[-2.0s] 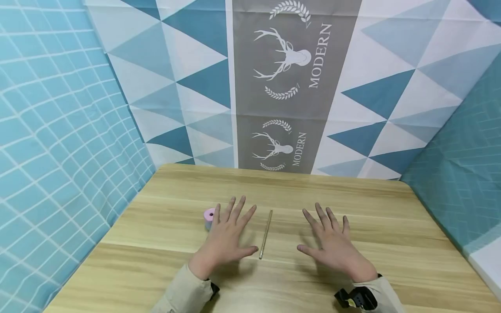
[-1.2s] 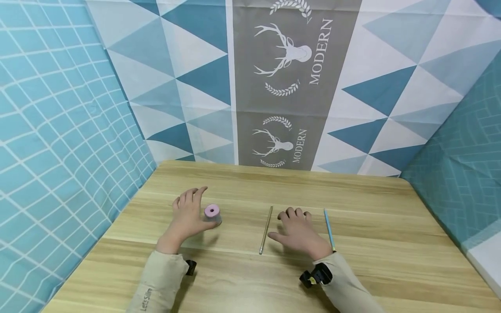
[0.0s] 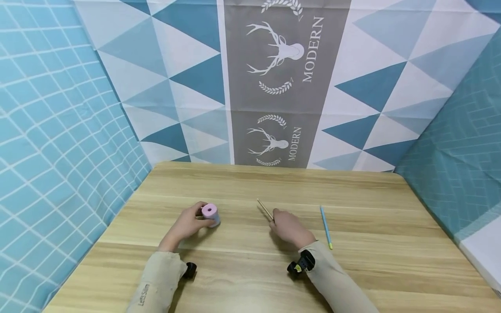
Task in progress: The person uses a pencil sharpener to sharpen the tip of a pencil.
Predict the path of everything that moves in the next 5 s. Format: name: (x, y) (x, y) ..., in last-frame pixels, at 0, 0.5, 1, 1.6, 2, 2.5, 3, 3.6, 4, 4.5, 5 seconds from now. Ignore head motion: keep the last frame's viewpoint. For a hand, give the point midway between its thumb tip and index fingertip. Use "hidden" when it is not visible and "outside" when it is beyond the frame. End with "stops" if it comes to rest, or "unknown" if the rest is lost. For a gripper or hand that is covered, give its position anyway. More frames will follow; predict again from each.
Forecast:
lavender and pink pencil sharpener: (211, 215) (223, 206) (249, 222) (250, 223) (254, 229) (252, 225) (251, 225) (256, 231) (252, 229) stops
gold pencil: (271, 217) (281, 206) (286, 220) (285, 220) (286, 226) (285, 223) (284, 225) (287, 234) (285, 232) (284, 225) (277, 229)
left hand: (207, 216) (220, 209) (247, 224) (251, 224) (256, 230) (254, 225) (255, 225) (259, 232) (255, 229) (253, 223) (253, 224)
right hand: (269, 225) (284, 213) (293, 223) (291, 224) (290, 227) (285, 224) (284, 228) (286, 238) (284, 237) (285, 230) (283, 232)

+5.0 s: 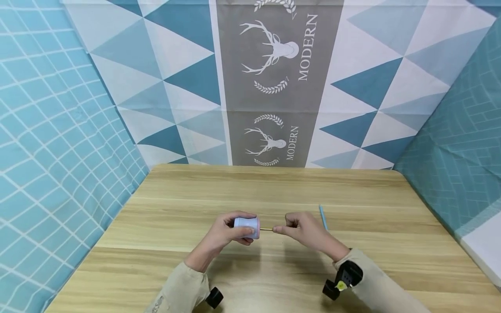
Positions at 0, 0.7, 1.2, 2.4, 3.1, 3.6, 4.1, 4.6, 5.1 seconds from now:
lavender and pink pencil sharpener: (247, 227) (245, 225) (252, 228) (246, 226) (247, 228) (248, 224) (250, 217) (251, 220) (246, 215)
gold pencil: (274, 230) (277, 225) (283, 228) (279, 226) (278, 229) (280, 225) (281, 216) (282, 225) (279, 215)
left hand: (250, 225) (248, 223) (255, 226) (249, 223) (252, 226) (251, 222) (253, 214) (253, 218) (249, 213)
right hand: (280, 232) (276, 231) (282, 232) (277, 228) (279, 229) (278, 230) (279, 221) (279, 227) (275, 220)

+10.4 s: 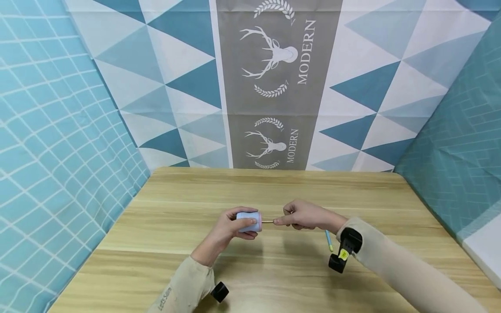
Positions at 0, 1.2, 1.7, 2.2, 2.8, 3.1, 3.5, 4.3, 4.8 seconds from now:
gold pencil: (275, 222) (282, 230) (276, 216) (276, 218) (278, 223) (276, 217) (277, 222) stops

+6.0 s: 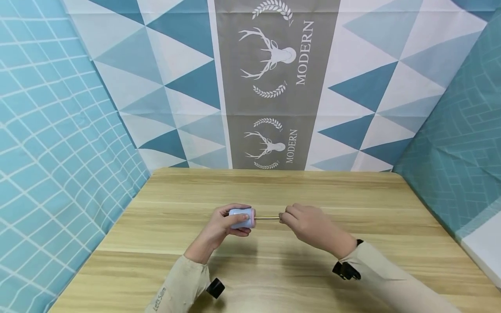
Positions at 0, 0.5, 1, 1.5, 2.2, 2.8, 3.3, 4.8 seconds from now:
gold pencil: (275, 218) (273, 222) (278, 221) (272, 216) (275, 227) (266, 215) (274, 223) (311, 204)
right hand: (276, 222) (276, 226) (276, 224) (277, 223) (279, 230) (274, 221) (279, 227) (307, 203)

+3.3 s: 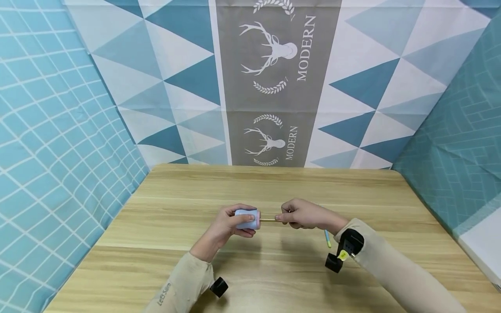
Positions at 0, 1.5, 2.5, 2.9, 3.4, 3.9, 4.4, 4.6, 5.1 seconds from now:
lavender and pink pencil sharpener: (247, 218) (240, 214) stops
gold pencil: (276, 220) (313, 202) (342, 212) (341, 217) stops
blue pencil with yellow end: (327, 236) (327, 236) (327, 236) (327, 236) (327, 236) (327, 236) (323, 226) (323, 226) (322, 209)
left hand: (251, 216) (242, 211) stops
right hand: (279, 224) (307, 200) (340, 209) (340, 214) (339, 212) (326, 212) (319, 231) (320, 231) (316, 208)

